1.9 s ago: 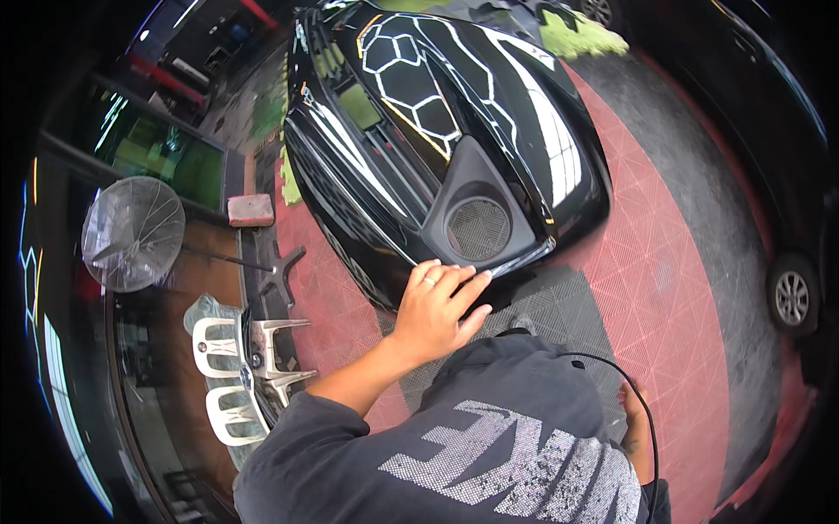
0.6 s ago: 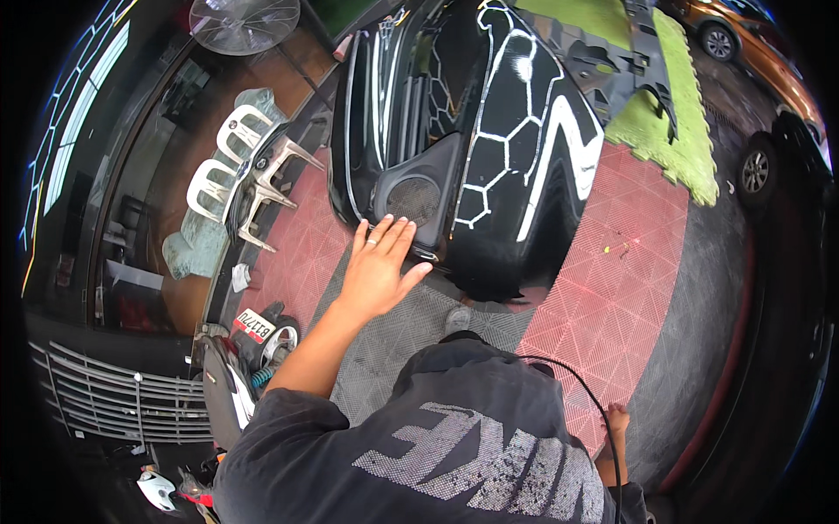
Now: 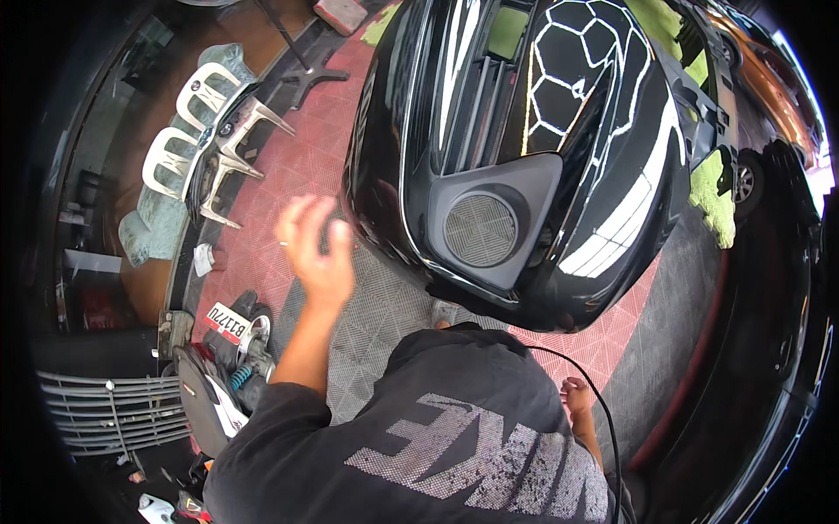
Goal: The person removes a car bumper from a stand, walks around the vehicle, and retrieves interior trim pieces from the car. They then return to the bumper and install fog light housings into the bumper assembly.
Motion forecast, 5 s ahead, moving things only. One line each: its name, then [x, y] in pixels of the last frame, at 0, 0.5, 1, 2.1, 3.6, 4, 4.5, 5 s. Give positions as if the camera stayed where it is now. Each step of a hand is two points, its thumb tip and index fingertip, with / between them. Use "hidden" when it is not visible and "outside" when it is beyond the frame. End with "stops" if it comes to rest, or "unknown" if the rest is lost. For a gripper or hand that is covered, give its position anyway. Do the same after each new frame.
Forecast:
glossy black car bumper: [511, 92] [511, 92] [511, 92] [511, 92] [511, 92] [511, 92] [601, 39] [613, 90]
left hand: [345, 223]/[329, 202] [317, 176]/[333, 176] [317, 170]/[333, 169] [200, 266]/[214, 267] outside outside outside [684, 35]/[683, 41]
right hand: [564, 382]/[566, 379] [553, 390]/[556, 387] [558, 392]/[562, 390] [587, 329]/[587, 331] outside outside outside outside

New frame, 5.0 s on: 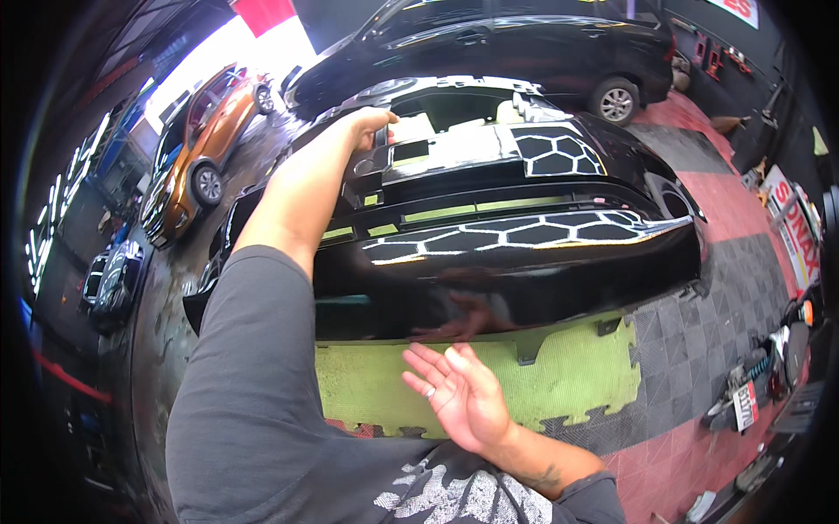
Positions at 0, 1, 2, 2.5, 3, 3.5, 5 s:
glossy black car bumper: [452, 216] [406, 125] [415, 178] [405, 187] [417, 201] [432, 197] [420, 199]
left hand: [406, 121]/[405, 127] [320, 12]/[318, 31] [435, 218]/[426, 216] [419, 234]/[411, 231] [428, 274]/[416, 255] [435, 265]/[425, 248] [391, 367]/[370, 364]
right hand: [458, 351]/[448, 338] [509, 185]/[478, 183] [480, 189]/[461, 188] [619, 339]/[580, 303] [437, 479]/[446, 463] [460, 488]/[477, 488] [747, 340]/[730, 330]

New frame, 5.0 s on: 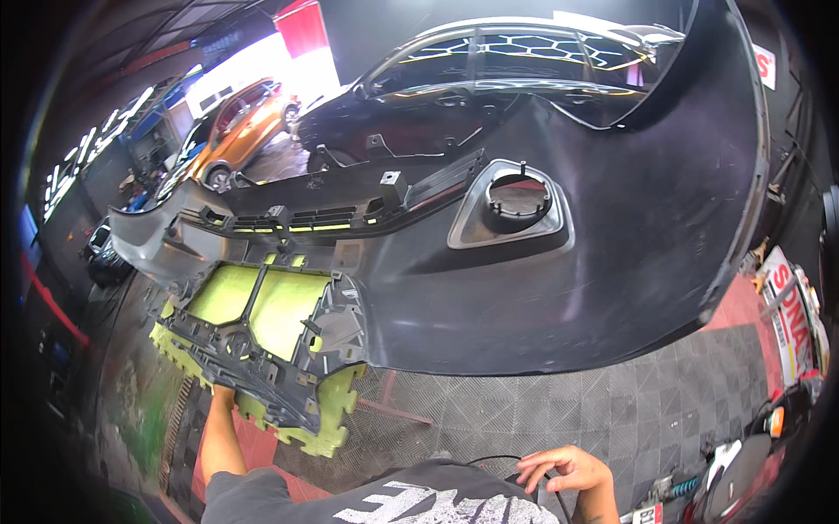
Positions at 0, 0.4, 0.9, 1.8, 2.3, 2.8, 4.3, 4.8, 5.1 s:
glossy black car bumper: [328, 249] [135, 321] [135, 321] [135, 321] [135, 321] [135, 321] hidden hidden hidden
left hand: [234, 367]/[228, 362] [273, 473]/[268, 479] [486, 394]/[475, 397] [499, 268]/[496, 275] [444, 216]/[438, 224] [456, 104]/[448, 98] [539, 167]/[538, 170] [617, 170]/[613, 172] [647, 162]/[644, 163]
right hand: [547, 488]/[522, 465] [669, 401]/[651, 385] [655, 277]/[647, 266] [591, 202]/[595, 204] [525, 174]/[525, 173] [524, 174]/[527, 177] [612, 238]/[612, 245] [679, 224]/[680, 232] [683, 233]/[680, 241]

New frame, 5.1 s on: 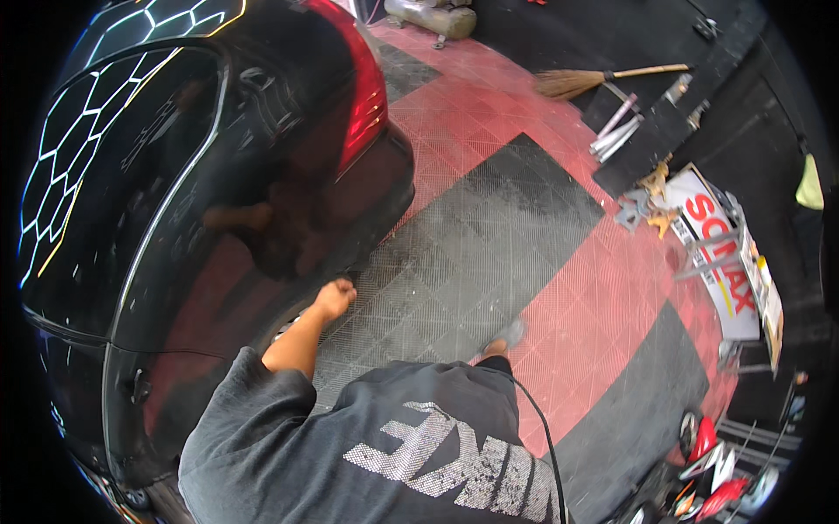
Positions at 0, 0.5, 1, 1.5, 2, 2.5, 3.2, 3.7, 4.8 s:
left hand: [352, 297]/[347, 292] [436, 198]/[437, 211] [412, 61]/[411, 69] [363, 120]/[365, 131] [330, 89]/[333, 96] [262, 30]/[265, 33] [199, 72]/[201, 74] [150, 115]/[152, 117] [90, 228]/[93, 228]
right hand: [506, 439]/[502, 442] [629, 181]/[629, 182] [549, 130]/[552, 135] [458, 46]/[462, 47] [343, 21]/[342, 22] [341, 28]/[345, 29] [227, 64]/[227, 70] [214, 82]/[217, 81] [114, 199]/[119, 199]

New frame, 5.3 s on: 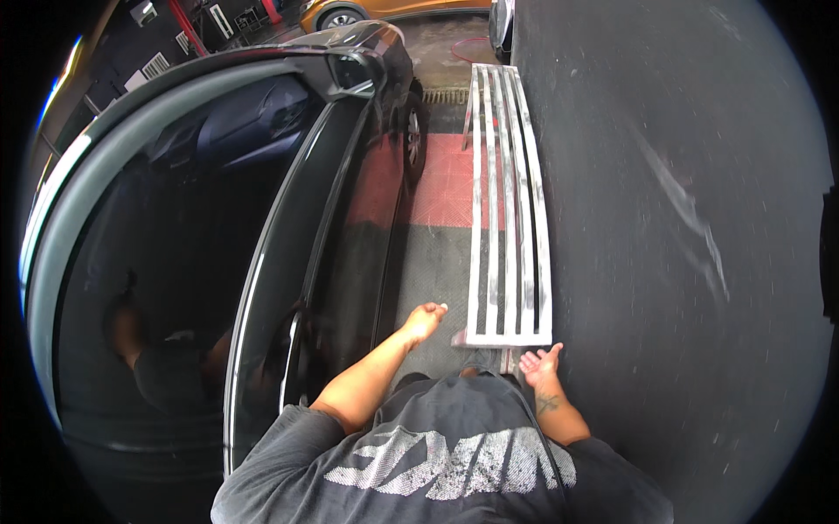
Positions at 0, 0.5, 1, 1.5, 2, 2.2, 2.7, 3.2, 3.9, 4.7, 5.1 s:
slatted metal bench: [510, 203] [508, 174] [503, 117] [503, 122] [502, 131] [507, 125] [490, 124] [490, 124] hidden hidden hidden
black front passenger car door: [288, 223] [288, 223] [288, 223] [288, 223] [288, 223] [288, 223] [288, 223] [297, 231] [479, 163] [495, 186] [495, 186]
left hand: [447, 306]/[444, 315] [487, 253]/[469, 269] [490, 156]/[477, 175] [470, 207]/[461, 221] [398, 284]/[398, 305] [393, 295]/[397, 314] [384, 451]/[395, 462] [349, 473]/[360, 468] [351, 496]/[361, 495] [317, 469]/[332, 462] [303, 392]/[318, 386]
right hand: [561, 346]/[537, 352] [558, 323]/[531, 317] [537, 209]/[525, 208] [542, 204]/[532, 208] [552, 206]/[541, 213] [550, 205]/[540, 223] [322, 344]/[305, 334] [268, 376]/[283, 356] [609, 326]/[592, 296] [471, 379]/[471, 377] [359, 314]/[370, 313]

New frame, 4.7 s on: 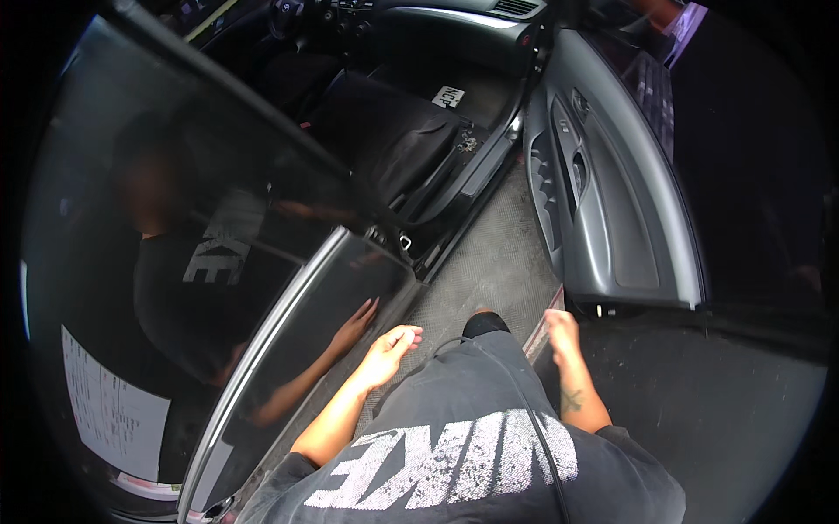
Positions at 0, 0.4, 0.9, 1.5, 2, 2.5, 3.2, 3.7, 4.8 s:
bunch of black plastic trim pieces: hidden [456, 114] [456, 114] [456, 114] [458, 115] [467, 110] [491, 147] [465, 167] [466, 175]
left hand: [411, 333]/[422, 332] [454, 241]/[462, 243] [402, 140]/[395, 148] [368, 111]/[349, 111] stops
right hand: [571, 308]/[567, 308] [478, 207]/[485, 211] [476, 200]/[482, 204] [501, 156]/[504, 155] [470, 126]/[477, 114] [467, 117]/[472, 111] [488, 158]/[493, 157] [465, 179]/[477, 171] [464, 187]/[473, 179]

